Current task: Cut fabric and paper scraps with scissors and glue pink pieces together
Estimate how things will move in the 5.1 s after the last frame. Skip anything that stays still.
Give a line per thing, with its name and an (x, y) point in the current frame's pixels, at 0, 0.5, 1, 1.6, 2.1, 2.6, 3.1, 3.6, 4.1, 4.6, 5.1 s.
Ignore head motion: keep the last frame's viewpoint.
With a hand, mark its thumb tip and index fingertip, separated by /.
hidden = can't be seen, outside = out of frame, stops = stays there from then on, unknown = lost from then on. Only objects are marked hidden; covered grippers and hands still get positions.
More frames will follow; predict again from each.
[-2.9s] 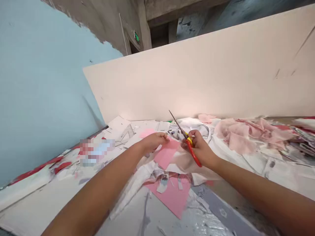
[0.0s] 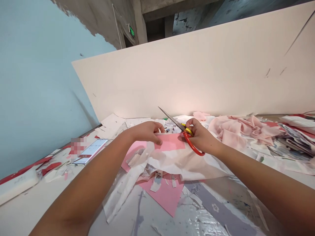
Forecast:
red and yellow handled scissors: (184, 130) (184, 128) (184, 128) (183, 129) (183, 129) (184, 130) (183, 130) (186, 127) (192, 123) (193, 119) (186, 129)
small pink paper rectangle: (170, 142) (168, 141) (168, 140) (168, 141) (168, 142) (168, 142) (166, 141) (165, 138) (163, 138) (163, 137) (164, 140)
left hand: (161, 144)/(163, 136) (157, 144)/(159, 133) (157, 138)/(157, 135) (157, 138)/(155, 138) (157, 137)/(155, 136) (156, 136)/(156, 135) (159, 137)/(156, 137) (157, 136)/(157, 135) (155, 134)/(154, 134) (153, 135)/(154, 136) (157, 136)/(156, 137)
right hand: (179, 139)/(188, 128) (180, 137)/(189, 128) (179, 138)/(189, 128) (181, 139)/(188, 128) (181, 140)/(188, 128) (181, 141)/(188, 129) (179, 142)/(187, 129) (178, 137)/(191, 127) (185, 132)/(194, 123) (186, 129)/(200, 120) (180, 137)/(190, 126)

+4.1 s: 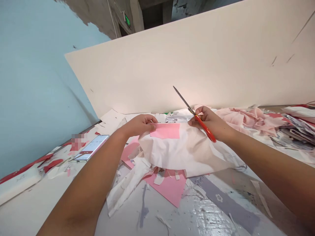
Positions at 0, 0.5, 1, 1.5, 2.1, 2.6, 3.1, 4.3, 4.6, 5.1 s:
red and yellow handled scissors: (195, 115) (197, 111) (190, 121) (185, 124) (189, 105) (214, 144) (194, 149) (192, 149) (199, 144) (195, 141)
small pink paper rectangle: (165, 131) (166, 131) (167, 134) (168, 134) (171, 111) hidden hidden (107, 158) stops
white fabric piece: (178, 152) (179, 151) (177, 154) (176, 155) (183, 135) (186, 148) (179, 155) (175, 156) (177, 157) (177, 154)
left hand: (157, 128)/(156, 128) (155, 129)/(156, 130) (159, 130)/(158, 131) (157, 128)/(157, 129) (157, 107)/(158, 109) (161, 149)/(161, 154) (167, 174)/(166, 179) (103, 149)/(109, 150) (151, 153)/(147, 156) (160, 154)/(159, 152)
right hand: (188, 125)/(197, 115) (189, 122)/(203, 112) (183, 130)/(193, 119) (181, 133)/(188, 122) (189, 112)/(195, 103) (209, 154)/(215, 143) (188, 155)/(199, 148) (187, 160)/(195, 152) (196, 146)/(203, 153) (191, 147)/(196, 158)

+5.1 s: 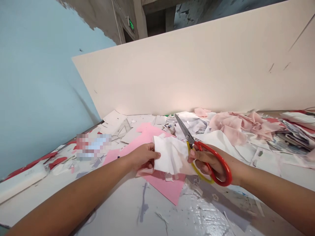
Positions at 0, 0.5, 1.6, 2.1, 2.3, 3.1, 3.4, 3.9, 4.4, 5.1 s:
red and yellow handled scissors: (193, 142) (190, 138) (199, 174) (183, 165) (183, 163) (183, 164) (183, 165) (182, 168) stops
white fabric piece: (176, 155) (173, 143) (180, 140) stops
left hand: (160, 155)/(159, 152) (158, 144)/(156, 142) (159, 140)/(157, 140) (161, 142)/(160, 142) (162, 143)/(160, 143) (161, 143)/(158, 143) (162, 143)/(158, 144) (160, 143)/(157, 144) stops
right hand: (189, 148)/(194, 158) (185, 144)/(194, 143) (203, 155)/(219, 207) (191, 150)/(192, 192) (191, 149)/(190, 190) (189, 153)/(193, 190) (185, 155)/(195, 192) (185, 160)/(194, 192) (185, 163)/(195, 192) (184, 165)/(196, 194)

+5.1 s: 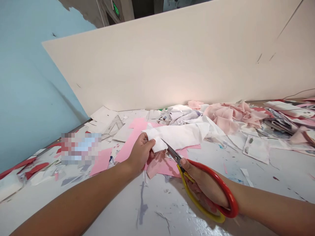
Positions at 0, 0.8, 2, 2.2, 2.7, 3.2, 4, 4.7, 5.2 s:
red and yellow handled scissors: (180, 162) (183, 167) (177, 162) (174, 160) (170, 156) (169, 157) (169, 157) (190, 166) (199, 171)
left hand: (155, 140)/(153, 140) (153, 139)/(149, 138) (150, 139)/(149, 136) (150, 140)/(150, 136) (152, 141)/(152, 137) (152, 142)/(153, 139) (152, 141)/(152, 137) (147, 138)/(145, 135) (145, 137)/(144, 135)
right hand: (183, 159)/(198, 188) (185, 157)/(197, 200) (181, 152)/(182, 199) (176, 148)/(180, 189) (172, 147)/(177, 185) (170, 150)/(177, 183) (172, 149)/(178, 184) (197, 151)/(204, 215) (203, 157)/(224, 217)

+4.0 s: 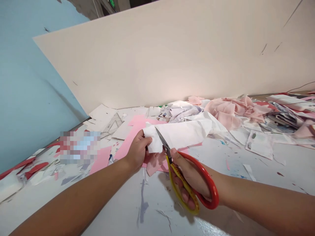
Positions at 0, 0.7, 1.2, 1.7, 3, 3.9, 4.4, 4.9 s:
red and yellow handled scissors: (169, 155) (192, 164) (201, 169) hidden (183, 128) (180, 133) (180, 137) (209, 158)
white fabric piece: (181, 134) (181, 133) (180, 133) (176, 134) (171, 129) (173, 133) (172, 137) (177, 135)
left hand: (152, 139)/(151, 135) (147, 136)/(145, 133) (145, 135)/(143, 133) (145, 135)/(144, 133) (145, 135)/(144, 133) (163, 141)/(173, 153) (163, 145)/(166, 144) (158, 140)/(158, 137)
right hand: (172, 147)/(179, 182) (199, 148)/(207, 215) (205, 154)/(228, 216) unknown

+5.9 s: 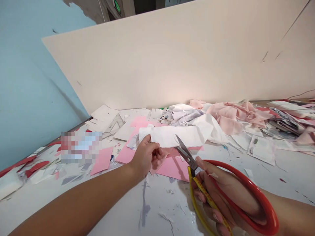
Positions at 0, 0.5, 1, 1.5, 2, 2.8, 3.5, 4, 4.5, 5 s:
left hand: (159, 146)/(156, 144) (158, 145)/(156, 145) (157, 145)/(155, 145) (156, 145)/(153, 145) (156, 145)/(152, 145) (157, 144)/(154, 144) (157, 145)/(155, 143) (158, 145)/(155, 144) (167, 149)/(164, 153) (168, 145)/(167, 158)
right hand: (197, 159)/(200, 201) (194, 156)/(198, 193) (194, 155)/(197, 191) (194, 157)/(199, 194) (199, 154)/(200, 196) (202, 154)/(200, 198) (196, 156)/(199, 194) (193, 161)/(203, 205) (193, 166)/(203, 208) (187, 162)/(191, 188)

